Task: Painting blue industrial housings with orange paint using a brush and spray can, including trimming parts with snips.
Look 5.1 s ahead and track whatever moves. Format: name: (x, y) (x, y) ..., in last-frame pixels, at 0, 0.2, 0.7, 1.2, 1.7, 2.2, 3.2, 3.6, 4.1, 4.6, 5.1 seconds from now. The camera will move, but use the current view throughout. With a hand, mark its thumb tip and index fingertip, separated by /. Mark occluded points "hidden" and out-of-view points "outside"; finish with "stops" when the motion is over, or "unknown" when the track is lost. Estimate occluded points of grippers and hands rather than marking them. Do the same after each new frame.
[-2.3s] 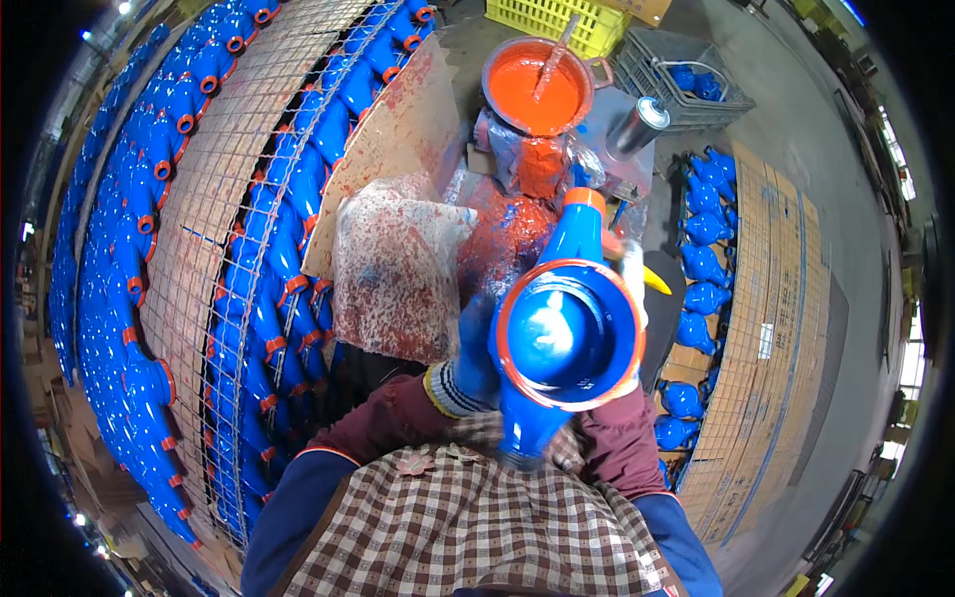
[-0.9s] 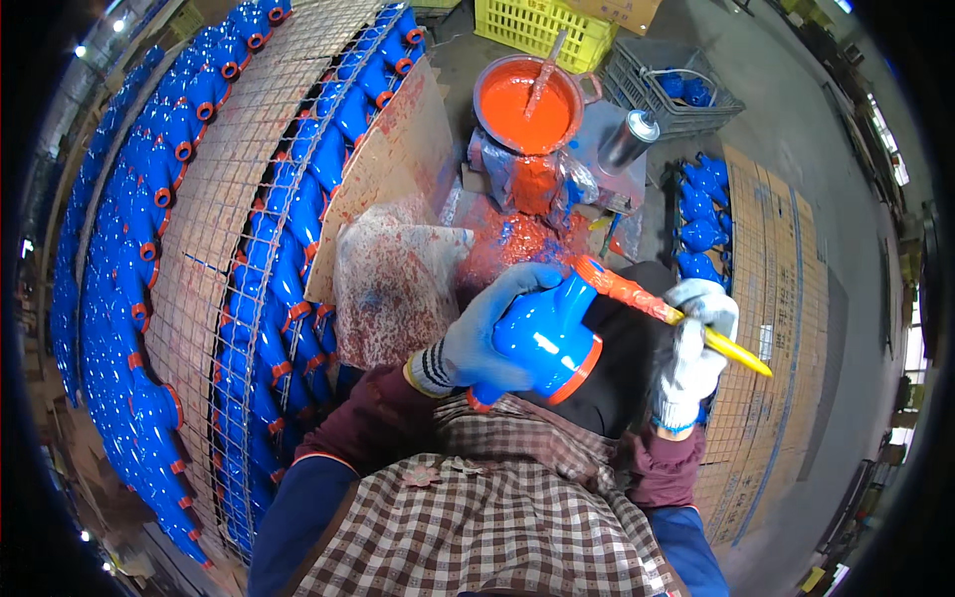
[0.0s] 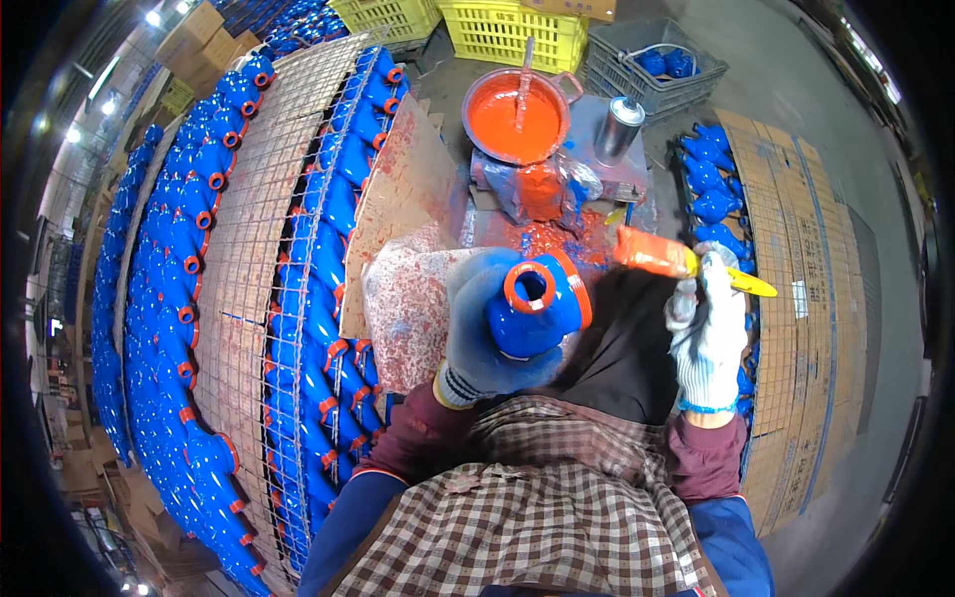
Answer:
yellow-handled paintbrush: (692, 266) (676, 276) (673, 257) (644, 299) (617, 339) (617, 313) (496, 399) (647, 306) (688, 311) (727, 344) (703, 358)
blue metal housing: (534, 306) (534, 301) (533, 298) (548, 303) (505, 268) (466, 263) (318, 334) (244, 396) (201, 416) hidden hidden
left hand: (554, 341)/(519, 269) (549, 333)/(521, 286) (541, 335)/(553, 328) (546, 335)/(564, 338) (539, 303)/(459, 238) (411, 244)/(449, 223) (291, 312)/(315, 273) (255, 386)/(233, 356) (214, 408)/(178, 391) (221, 349)/(199, 337) (306, 331)/(295, 301)
right hand: (711, 254)/(701, 246) (693, 258)/(683, 255) (652, 260)/(664, 240) (640, 329)/(649, 298) (609, 362)/(607, 353) (612, 328)/(615, 314) (530, 433)/(496, 431) (651, 313)/(657, 308) (694, 321)/(694, 322) (711, 353)/(714, 339) (698, 382)/(694, 368)

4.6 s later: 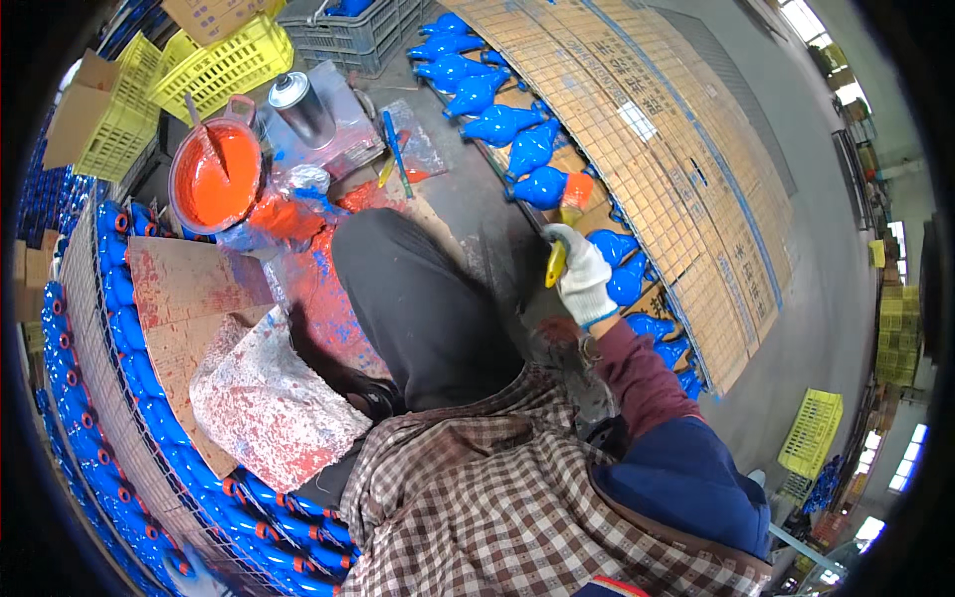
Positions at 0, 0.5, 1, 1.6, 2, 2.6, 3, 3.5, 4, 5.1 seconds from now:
yellow-handled paintbrush: (566, 227) (562, 243) (667, 233) (366, 274) (263, 173) (276, 181) (238, 254) (299, 378) (316, 366) (276, 270)
blue metal housing: (609, 248) (609, 248) (562, 243) (225, 307) (199, 332) (212, 349) (311, 364) (272, 351) (277, 378) (317, 363)
left hand: (180, 543)/(166, 544) (193, 501)/(167, 490) (489, 385)/(503, 332) (247, 362)/(202, 294) (183, 372)/(193, 313) (203, 386)/(203, 327) (330, 380)/(267, 363) (302, 380)/(242, 330) (219, 395)/(278, 334) (342, 388)/(283, 335)
right hand: (553, 247)/(546, 232) (573, 270)/(560, 259) (619, 254)/(645, 243) (383, 337)/(364, 275) (255, 173)/(261, 168) (267, 168)/(277, 168) (223, 279)/(232, 253) (306, 382)/(293, 384) (322, 391)/(316, 358) (271, 288)/(265, 274)

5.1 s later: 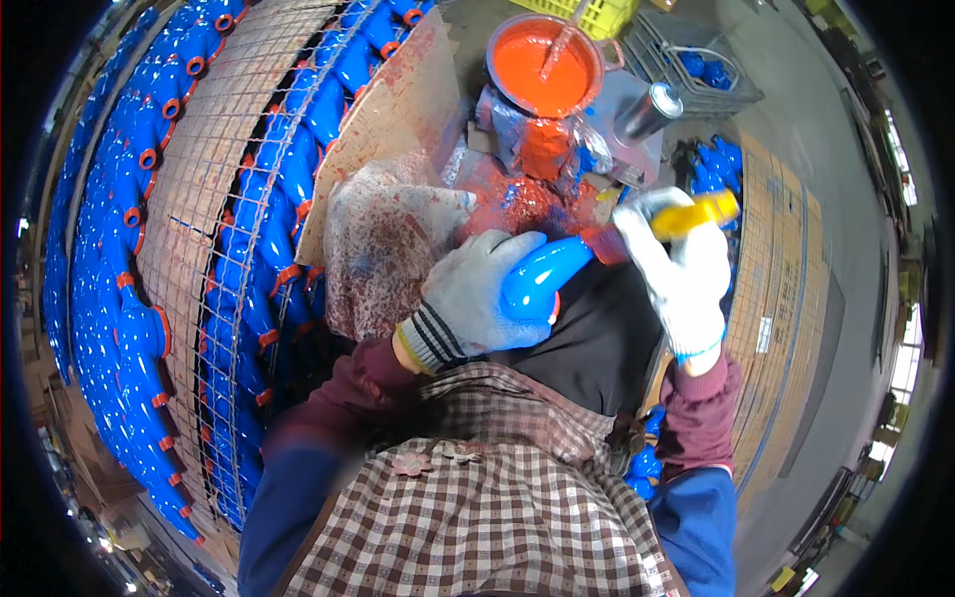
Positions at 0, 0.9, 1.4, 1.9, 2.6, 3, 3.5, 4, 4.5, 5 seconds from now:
yellow-handled paintbrush: (652, 228) (698, 220) (650, 216) (699, 314) (678, 254) (715, 263) (695, 276) (685, 307) (624, 320) (605, 315)
blue metal housing: (530, 284) (575, 304) (557, 318) (553, 319) (530, 317) (502, 198) (544, 257) (536, 258) (522, 250) (501, 246)
left hand: (538, 322)/(536, 240) (548, 265)/(602, 248) (548, 346)/(591, 290) (539, 374)/(563, 256) (505, 371)/(534, 243) (506, 255)/(477, 160) (555, 290)/(539, 231) (548, 288)/(530, 228) (544, 285)/(501, 204) (459, 216)/(497, 193)
right hand: (626, 227)/(640, 219) (705, 212)/(698, 207) (618, 222)/(646, 213) (686, 312)/(702, 301) (694, 242)/(697, 235) (741, 259)/(727, 249) (721, 259)/(709, 253) (663, 321)/(696, 307) (607, 345)/(623, 327) (599, 331)/(606, 320)

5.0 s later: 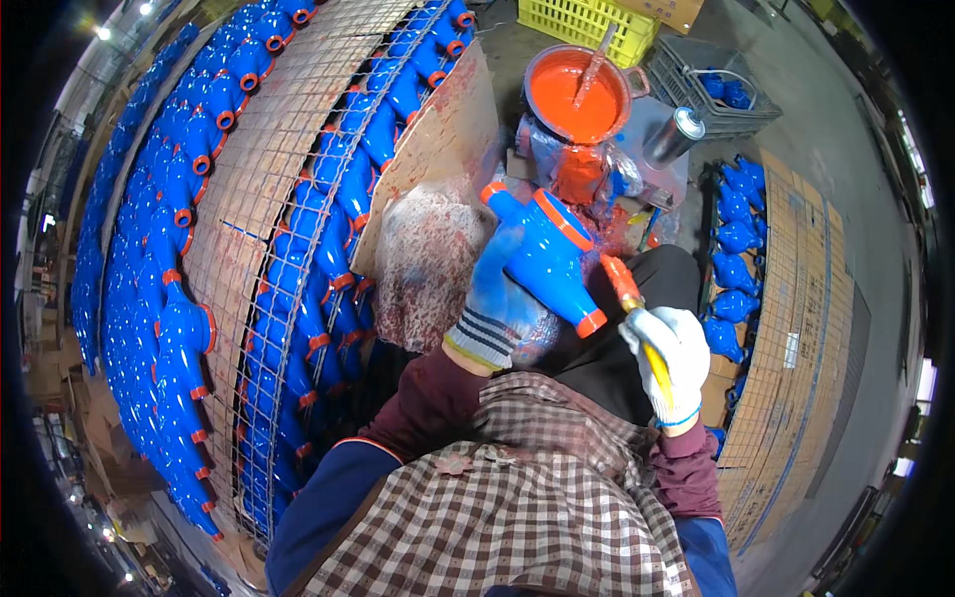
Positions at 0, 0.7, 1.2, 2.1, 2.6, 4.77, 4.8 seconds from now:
yellow-handled paintbrush: (637, 318) (620, 370) (614, 404) (735, 310) (742, 353) (701, 237) (699, 227)
blue metal housing: (543, 254) (463, 227) (462, 228) (230, 267) (182, 271) (194, 262) (194, 262)
blue metal housing: (722, 337) (722, 337) (722, 337) hidden hidden (562, 180) (556, 176)
left hand: (506, 224)/(538, 207) (401, 195)/(451, 173) (388, 203)/(452, 179) (263, 272)/(216, 234) (193, 272)/(165, 242) (530, 147)/(564, 134) (520, 150)/(557, 137)
right hand: (632, 334)/(638, 320) (607, 395)/(609, 382) (608, 438)/(598, 438) (747, 322)/(745, 300) (736, 364)/(740, 355) (707, 252)/(706, 226) (708, 233)/(701, 212)

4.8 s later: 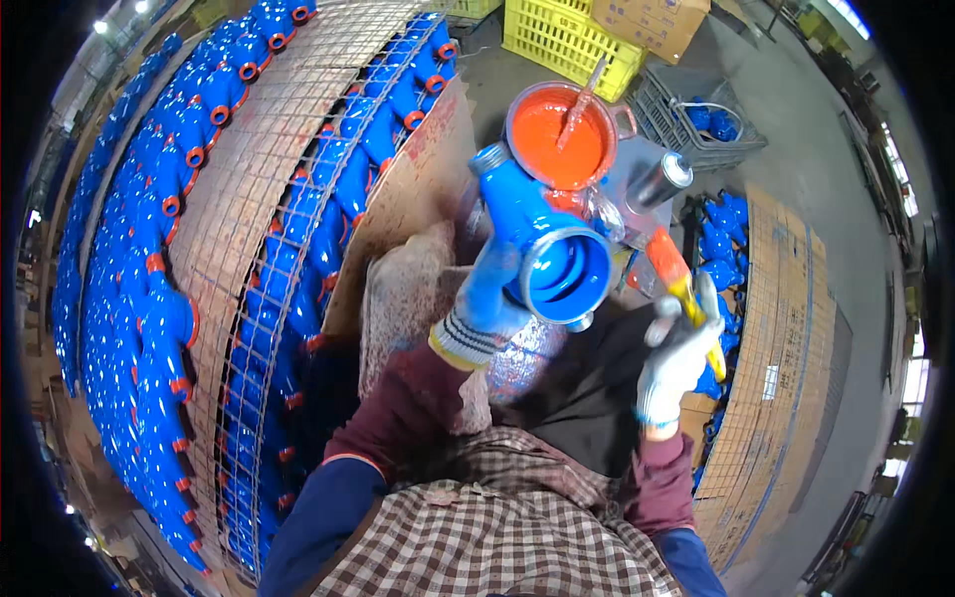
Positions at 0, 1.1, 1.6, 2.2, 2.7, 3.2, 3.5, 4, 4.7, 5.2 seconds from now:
yellow-handled paintbrush: (688, 301) (673, 280) (695, 338) (655, 423) (676, 342) (639, 260) (665, 316) (662, 325) (693, 287) (693, 351)
blue metal housing: (542, 246) (520, 309) (577, 383) (544, 359) (535, 368) (554, 389) (551, 386) (567, 406) (600, 405) (585, 394)
left hand: (506, 234)/(546, 205) (546, 356)/(516, 274) (569, 395)/(583, 357) (514, 338)/(549, 298) (490, 310)/(583, 337) (553, 405)/(568, 337) (562, 404)/(566, 330) (496, 355)/(564, 347) (594, 425)/(614, 360) (582, 409)/(598, 351)
right hand: (697, 310)/(691, 283) (674, 270)/(676, 257) (661, 318)/(676, 312) (629, 436)/(657, 423) (691, 348)/(691, 319) (622, 277)/(622, 253) (642, 319)/(654, 310) (678, 329)/(667, 316) (683, 293)/(684, 269) (666, 351)/(677, 339)

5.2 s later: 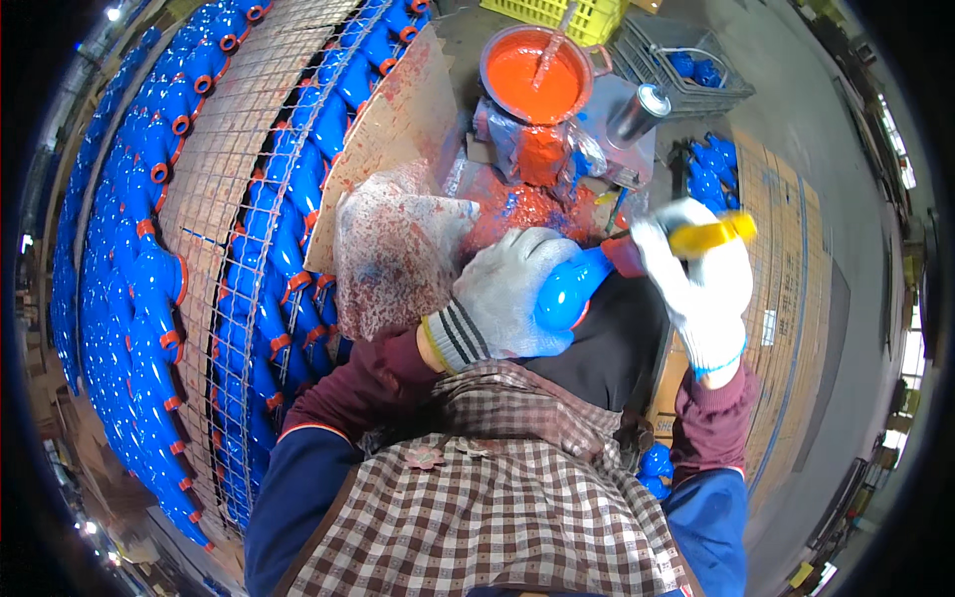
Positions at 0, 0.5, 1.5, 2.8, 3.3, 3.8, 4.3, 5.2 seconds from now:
yellow-handled paintbrush: (671, 243) (634, 242) (673, 275) (614, 328) (637, 306) (690, 262) (732, 262) (692, 298)
blue metal housing: (561, 294) (547, 316) (553, 273) (502, 248) (469, 240) (558, 296) (408, 271) (152, 221)
left hand: (565, 322)/(574, 256) (463, 302)/(579, 282) (544, 316)/(539, 292) (532, 292)/(473, 199) (460, 232)/(471, 184) (552, 333)/(528, 250) (429, 293)/(390, 189) (222, 174)/(241, 131)
right hand: (643, 246)/(652, 228) (650, 237)/(639, 222) (690, 258)/(683, 256) (593, 352)/(617, 344) (624, 312)/(646, 302) (702, 245)/(697, 241) (724, 279)/(744, 255) (712, 298)/(696, 286)

